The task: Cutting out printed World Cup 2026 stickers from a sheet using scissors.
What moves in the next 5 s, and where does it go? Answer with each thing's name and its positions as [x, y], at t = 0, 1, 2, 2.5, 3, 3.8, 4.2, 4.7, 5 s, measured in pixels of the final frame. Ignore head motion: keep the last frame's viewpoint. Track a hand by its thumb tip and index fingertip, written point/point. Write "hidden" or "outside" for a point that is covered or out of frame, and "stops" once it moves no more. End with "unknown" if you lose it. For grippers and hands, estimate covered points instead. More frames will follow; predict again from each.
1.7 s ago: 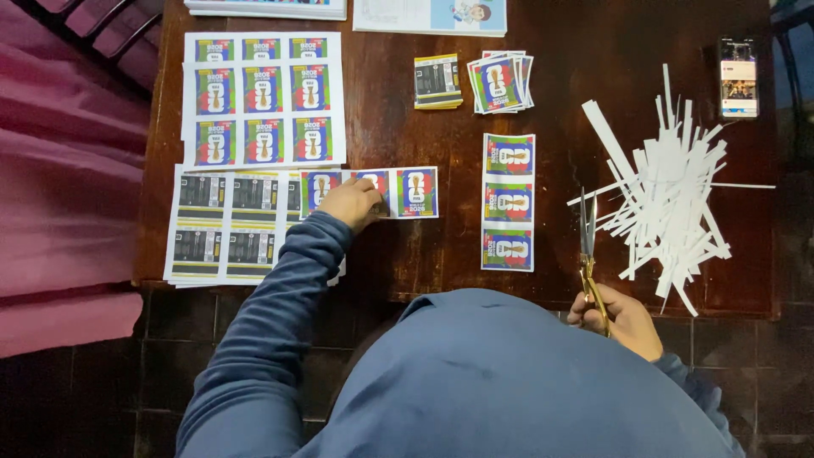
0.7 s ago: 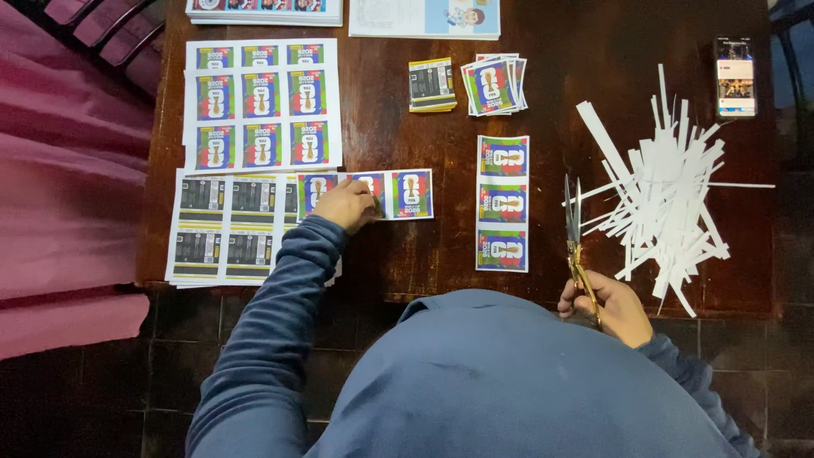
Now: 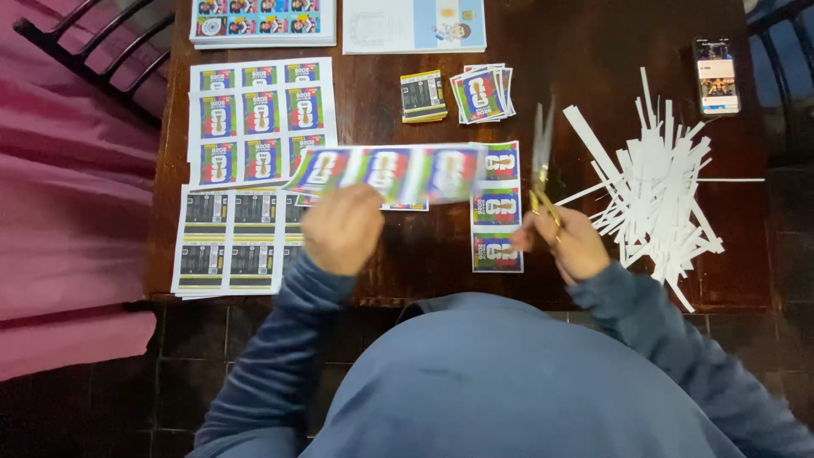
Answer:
gold-handled scissors: [539, 184] [596, 160] [474, 231] [463, 211] [461, 208] [462, 211] [464, 209] stops
World Cup sticker strip: [384, 173] [452, 199] [358, 160] [378, 156] [384, 154] [379, 155] [387, 156] [391, 155] [400, 160]
left hand: [375, 208]/[377, 197] [388, 238]/[383, 239] [390, 167]/[378, 139] [414, 169]/[405, 140] [416, 169]/[409, 140] [414, 170]/[408, 140] [419, 170]/[414, 140] [423, 172]/[408, 137] [430, 177]/[420, 143]
right hand: [535, 219]/[524, 229] [548, 217]/[548, 204] [483, 292]/[488, 279] [471, 279]/[476, 265] [467, 277]/[473, 252] [467, 277]/[476, 271] [466, 270]/[477, 272] [468, 272]/[482, 275] [466, 263]/[478, 265]

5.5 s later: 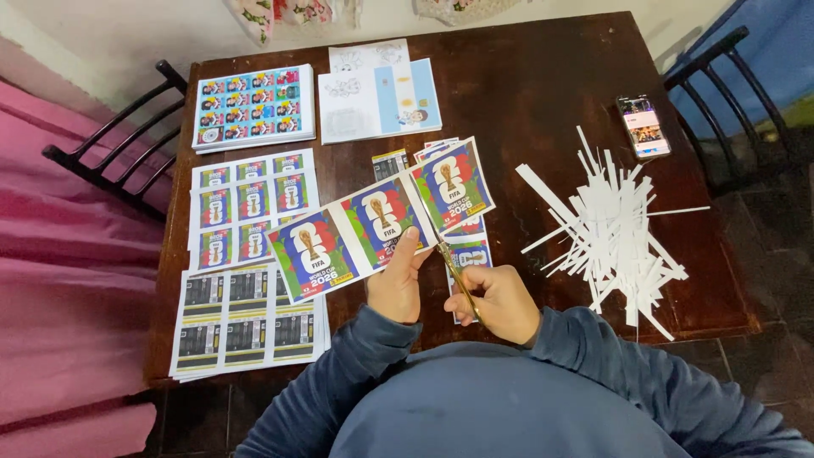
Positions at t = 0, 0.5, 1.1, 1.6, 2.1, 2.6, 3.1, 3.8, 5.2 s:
gold-handled scissors: [444, 251] [449, 247] [438, 229] [439, 255] [459, 254] [465, 257] [464, 254] [463, 252] [530, 259]
World Cup sticker strip: [382, 219] [393, 214] [397, 198] [337, 214] [350, 203] [357, 209] [356, 208] [356, 209] [452, 209]
left hand: [409, 234]/[399, 210] [417, 227]/[408, 207] [412, 207]/[413, 207] [385, 211]/[378, 199] [414, 200]/[401, 177] [426, 206]/[419, 181] [427, 205]/[423, 181] [426, 204]/[420, 180] [516, 225]/[514, 199]
right hand: [447, 301]/[460, 305] [448, 287]/[460, 294] [428, 237]/[437, 251] [444, 291]/[455, 297] [465, 305]/[466, 292] [470, 314]/[464, 295] [473, 311]/[470, 302] [468, 312]/[476, 304] [516, 308]/[529, 312]

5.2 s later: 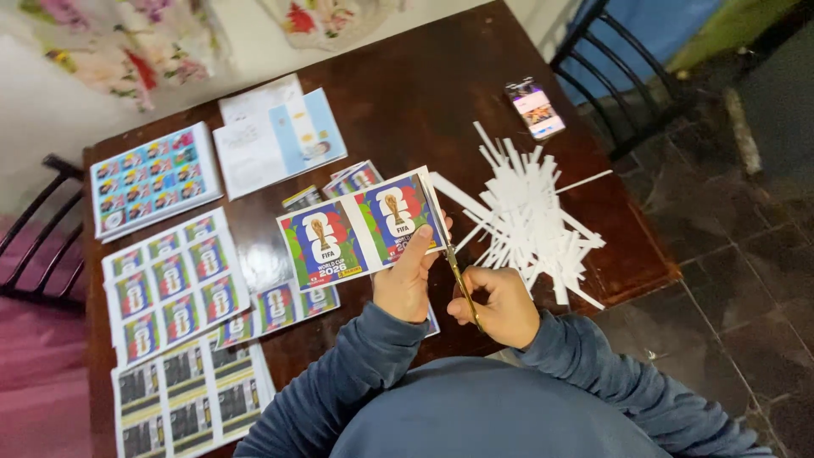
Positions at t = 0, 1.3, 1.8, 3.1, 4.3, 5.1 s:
gold-handled scissors: [452, 257] [551, 185] [472, 166] [406, 281] [413, 266] [414, 267]
World Cup sticker strip: [361, 230] [463, 196] [396, 214] [346, 221] [350, 210] [348, 213]
left hand: [423, 231]/[418, 206] [514, 214]/[514, 197] [352, 246]/[309, 211] [342, 270]/[305, 224] [348, 263]/[312, 220] [346, 264]/[311, 219]
right hand: [447, 307]/[462, 306] [531, 227]/[529, 232] [468, 212]/[474, 215] [431, 325]/[431, 328] [431, 323]/[443, 320] [430, 320]/[443, 318]

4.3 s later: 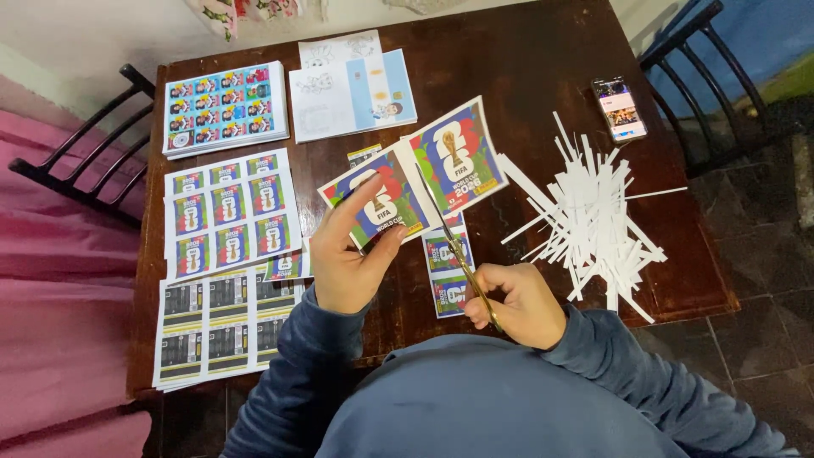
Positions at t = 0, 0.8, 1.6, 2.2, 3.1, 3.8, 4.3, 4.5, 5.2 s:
gold-handled scissors: [455, 248] [456, 249] [454, 229] [429, 221] [452, 227] [467, 242] [465, 245] [466, 245] [489, 253]
World Cup sticker strip: [413, 176] [410, 179] [418, 180] [391, 193] [377, 172] [391, 182] [391, 186] [389, 188] [424, 190]
left hand: [399, 229]/[376, 178] [396, 230]/[374, 177] [411, 213]/[399, 167] [399, 206]/[392, 175] [401, 196]/[375, 144] [419, 211]/[394, 157] [420, 216]/[394, 161] [420, 217]/[394, 162] [451, 218]/[432, 161]
right hand: [463, 307]/[475, 308] [464, 304]/[475, 305] [454, 259]/[455, 265] [425, 230]/[427, 242] [463, 282]/[462, 276] [488, 297]/[475, 302] [486, 304]/[477, 306] [485, 307]/[477, 306] [489, 313]/[506, 314]

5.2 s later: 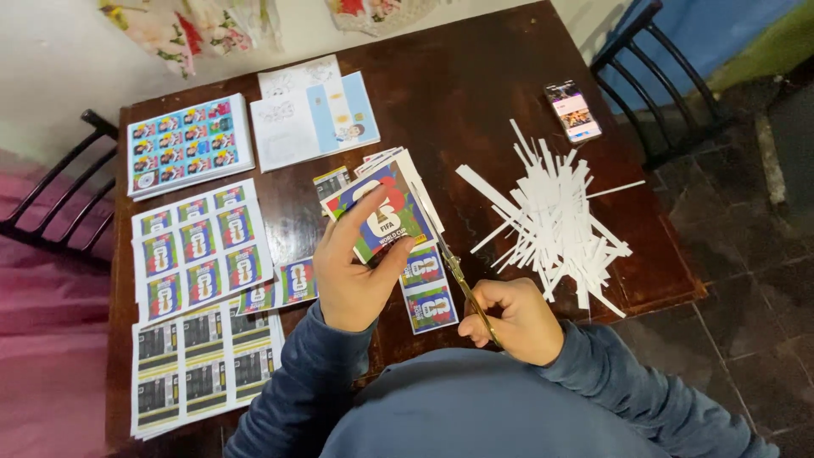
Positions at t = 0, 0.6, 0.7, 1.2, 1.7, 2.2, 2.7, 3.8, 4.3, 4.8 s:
gold-handled scissors: [454, 267] [518, 264] [529, 259] [563, 255] [564, 266] [556, 270] [550, 274] [577, 287] [523, 288] [494, 277]
World Cup sticker strip: [382, 214] [480, 212] [498, 217] [546, 216] [544, 215] [533, 216] [533, 217] [359, 186] stops
World Cup sticker strip: [293, 284] [293, 284] [293, 284] [293, 284] [293, 284] [293, 284] [293, 284] [293, 284] [280, 290] [327, 267]
left hand: [406, 240]/[380, 189] [489, 247]/[486, 191] [505, 252]/[505, 196] [548, 251]/[556, 196] [548, 250]/[555, 192] [538, 250]/[542, 194] [539, 254]/[541, 197] [282, 275]/[263, 266] [305, 301]/[271, 293] [345, 286]/[342, 280]
right hand: [458, 327]/[476, 325] [520, 318]/[518, 325] [529, 314]/[524, 323] [549, 303]/[552, 311] [554, 319]/[554, 322] [550, 320]/[548, 324] [533, 316]/[544, 322] [577, 333]/[576, 341] [528, 333]/[529, 337] [495, 319]/[502, 325]

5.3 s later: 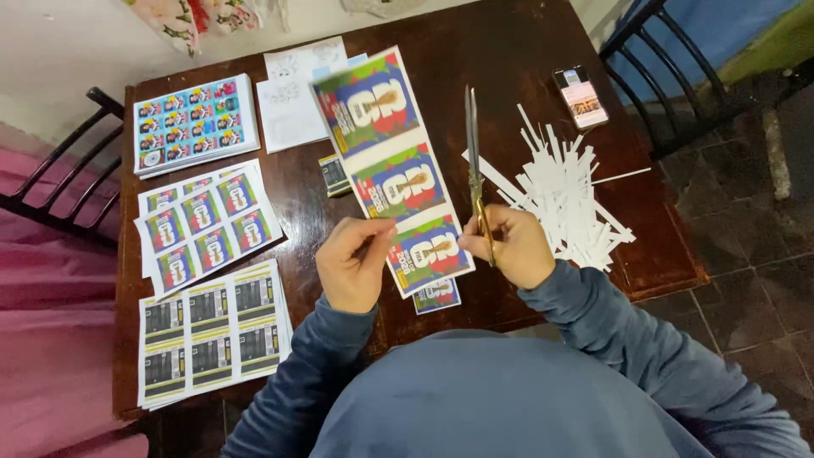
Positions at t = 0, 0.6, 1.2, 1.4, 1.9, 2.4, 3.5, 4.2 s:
gold-handled scissors: [476, 184] [481, 226] [471, 252] stops
World Cup sticker strip: [397, 182] [387, 136] [363, 103] [354, 114] [345, 112] [352, 113] stops
left hand: [392, 233]/[389, 221] [398, 224]/[378, 187] [396, 204]/[363, 157] [400, 210]/[371, 159] [396, 210]/[364, 155] [399, 213]/[369, 159] [404, 216]/[370, 168] [403, 215]/[368, 166]
right hand: [462, 244]/[467, 241] [478, 284]/[485, 282] [482, 318]/[495, 306] [486, 320]/[487, 311] [498, 317]/[484, 317] [494, 318]/[483, 315] [484, 318]/[490, 315] [477, 318]/[491, 315]

